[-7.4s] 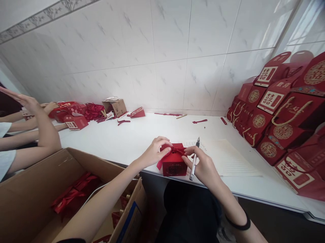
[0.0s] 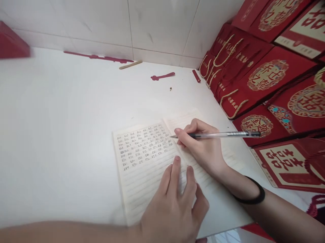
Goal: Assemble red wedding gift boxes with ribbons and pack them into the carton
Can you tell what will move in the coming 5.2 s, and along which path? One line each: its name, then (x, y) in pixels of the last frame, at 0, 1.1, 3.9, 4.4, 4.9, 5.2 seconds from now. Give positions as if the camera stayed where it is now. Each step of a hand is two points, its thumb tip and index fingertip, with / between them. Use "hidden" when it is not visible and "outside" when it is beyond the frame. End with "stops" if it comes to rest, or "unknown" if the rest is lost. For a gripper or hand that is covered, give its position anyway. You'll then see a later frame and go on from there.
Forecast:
red gift box with wedding couple illustration: (12, 43) hidden outside outside outside outside
clear pen with black grip: (216, 135) (216, 135) hidden hidden (207, 207) (165, 222)
left hand: (210, 229)/(198, 188) (197, 201)/(197, 192) outside unknown
right hand: (176, 129)/(188, 140) (178, 139)/(192, 147) outside unknown

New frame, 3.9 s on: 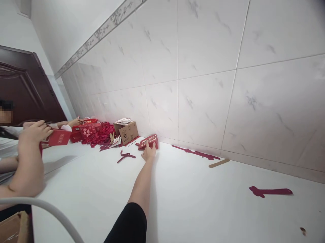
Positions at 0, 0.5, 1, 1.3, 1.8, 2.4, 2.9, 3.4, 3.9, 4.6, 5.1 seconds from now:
red gift box with wedding couple illustration: (149, 142) (152, 171) outside outside outside outside outside outside outside outside outside

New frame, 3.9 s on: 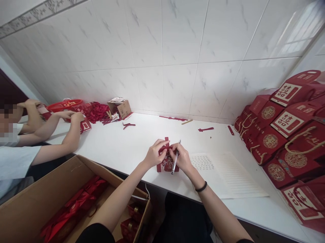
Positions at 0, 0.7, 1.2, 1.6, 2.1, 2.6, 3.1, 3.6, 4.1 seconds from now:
red gift box with wedding couple illustration: (167, 160) (167, 160) (167, 160) (168, 162) (166, 162) (126, 165) (121, 190) (115, 194) (103, 192)
clear pen with black grip: (176, 158) (177, 154) (177, 154) (178, 153) (188, 151) (183, 174) (173, 190) stops
left hand: (165, 149)/(171, 142) (164, 149)/(166, 138) (165, 155)/(165, 147) (164, 165)/(165, 154) (160, 169)/(161, 154) (105, 166)/(122, 167) (95, 195)/(114, 196) (88, 213)/(112, 205) (83, 216)/(105, 198)
right hand: (172, 149)/(173, 152) (170, 149)/(175, 150) (171, 148)/(177, 149) (169, 147)/(178, 146) (174, 140)/(182, 143) (169, 165)/(173, 166) (165, 184)/(163, 179) stops

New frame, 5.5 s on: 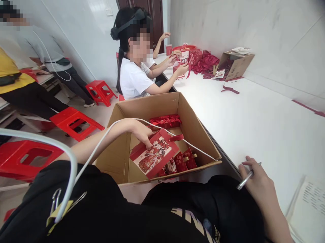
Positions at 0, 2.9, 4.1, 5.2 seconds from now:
red gift box with wedding couple illustration: (154, 154) (198, 164) hidden hidden
clear pen with black grip: (248, 177) outside outside outside
right hand: (239, 166)/(240, 165) outside outside outside

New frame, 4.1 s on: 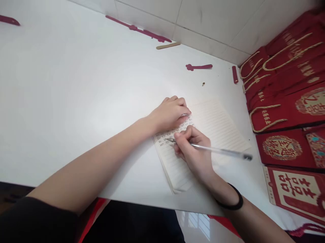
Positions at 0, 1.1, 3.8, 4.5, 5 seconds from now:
clear pen with black grip: (209, 148) (209, 149) (214, 113) (213, 118) (214, 117)
left hand: (186, 116)/(189, 118) (188, 116)/(189, 120) (173, 115)/(177, 114) stops
right hand: (174, 133)/(186, 145) (172, 139)/(186, 151) (209, 118)/(204, 110) (215, 115)/(204, 107) (213, 116)/(204, 109)

